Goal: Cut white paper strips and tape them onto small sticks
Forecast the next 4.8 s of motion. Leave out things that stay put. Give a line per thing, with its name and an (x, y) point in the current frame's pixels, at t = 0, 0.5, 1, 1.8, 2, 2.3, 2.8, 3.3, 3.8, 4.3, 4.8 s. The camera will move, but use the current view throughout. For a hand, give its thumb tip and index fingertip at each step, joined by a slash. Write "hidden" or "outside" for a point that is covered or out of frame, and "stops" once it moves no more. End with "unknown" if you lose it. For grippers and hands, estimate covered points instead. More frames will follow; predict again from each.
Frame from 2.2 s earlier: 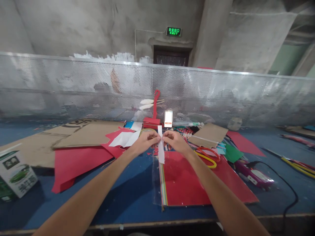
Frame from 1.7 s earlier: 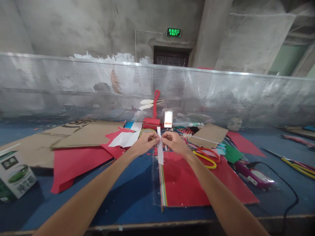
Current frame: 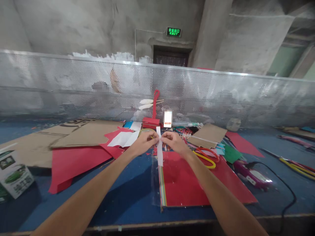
white paper strip: (159, 147) (159, 148) (159, 142) (156, 148) (155, 146) (156, 146) (156, 147) (143, 134) (142, 138) (154, 136) (157, 140)
white paper strip: hidden hidden hidden hidden hidden hidden hidden (170, 134) (175, 140) (172, 159) (172, 159)
left hand: (159, 139)/(158, 142) (161, 141)/(158, 143) (159, 139)/(156, 141) (157, 141)/(158, 140) (157, 140)/(157, 141) (158, 142)/(156, 142) (155, 141)/(154, 141) (137, 134)/(138, 132) (147, 130)/(144, 134) (156, 135)/(154, 132) (154, 137)/(155, 131)
right hand: (160, 139)/(161, 141) (160, 140)/(161, 142) (161, 139)/(161, 141) (159, 141)/(160, 139) (159, 140)/(160, 141) (160, 141)/(161, 140) (163, 142)/(161, 140) (175, 137)/(173, 134) (171, 135)/(171, 136) (156, 143)/(155, 138) (161, 140)/(161, 144)

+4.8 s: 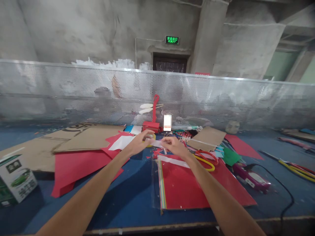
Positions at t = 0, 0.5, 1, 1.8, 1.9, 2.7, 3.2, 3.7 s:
left hand: (154, 140)/(155, 135) (157, 147)/(155, 150) (157, 146)/(157, 149) (159, 151)/(157, 151) (159, 150)/(158, 150) (160, 149)/(163, 148) (158, 141)/(156, 141) (153, 141)/(156, 139)
right hand: (160, 143)/(161, 147) (159, 148)/(160, 150) (161, 150)/(156, 146) (162, 144)/(161, 143) (162, 143)/(161, 142) (162, 141)/(161, 139) (160, 144)/(158, 138) (156, 147)/(156, 145)

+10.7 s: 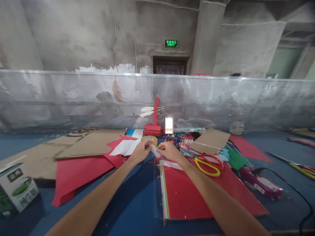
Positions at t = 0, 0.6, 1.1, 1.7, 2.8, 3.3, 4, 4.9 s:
white paper strip: (155, 151) (157, 153) (156, 150) (157, 148) (156, 145) stops
left hand: (153, 146)/(154, 143) (154, 150)/(156, 149) (157, 148)/(154, 151) (157, 147)/(154, 150) (157, 145)/(155, 149) stops
right hand: (157, 150)/(157, 152) (159, 153)/(159, 153) (155, 156)/(154, 149) (158, 151)/(157, 149) (157, 146)/(155, 146) (157, 144)/(156, 145) (159, 144)/(159, 145) (158, 145)/(158, 147)

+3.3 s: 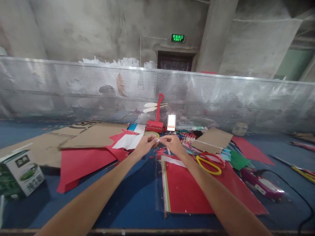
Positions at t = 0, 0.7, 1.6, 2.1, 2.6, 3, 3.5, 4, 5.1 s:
right hand: (160, 140)/(159, 140) (161, 140)/(161, 141) (161, 140)/(160, 143) (159, 143)/(158, 143) (161, 142)/(161, 142) (161, 141)/(162, 147) (162, 139)/(163, 142) (160, 142)/(160, 144) (163, 141)/(163, 142)

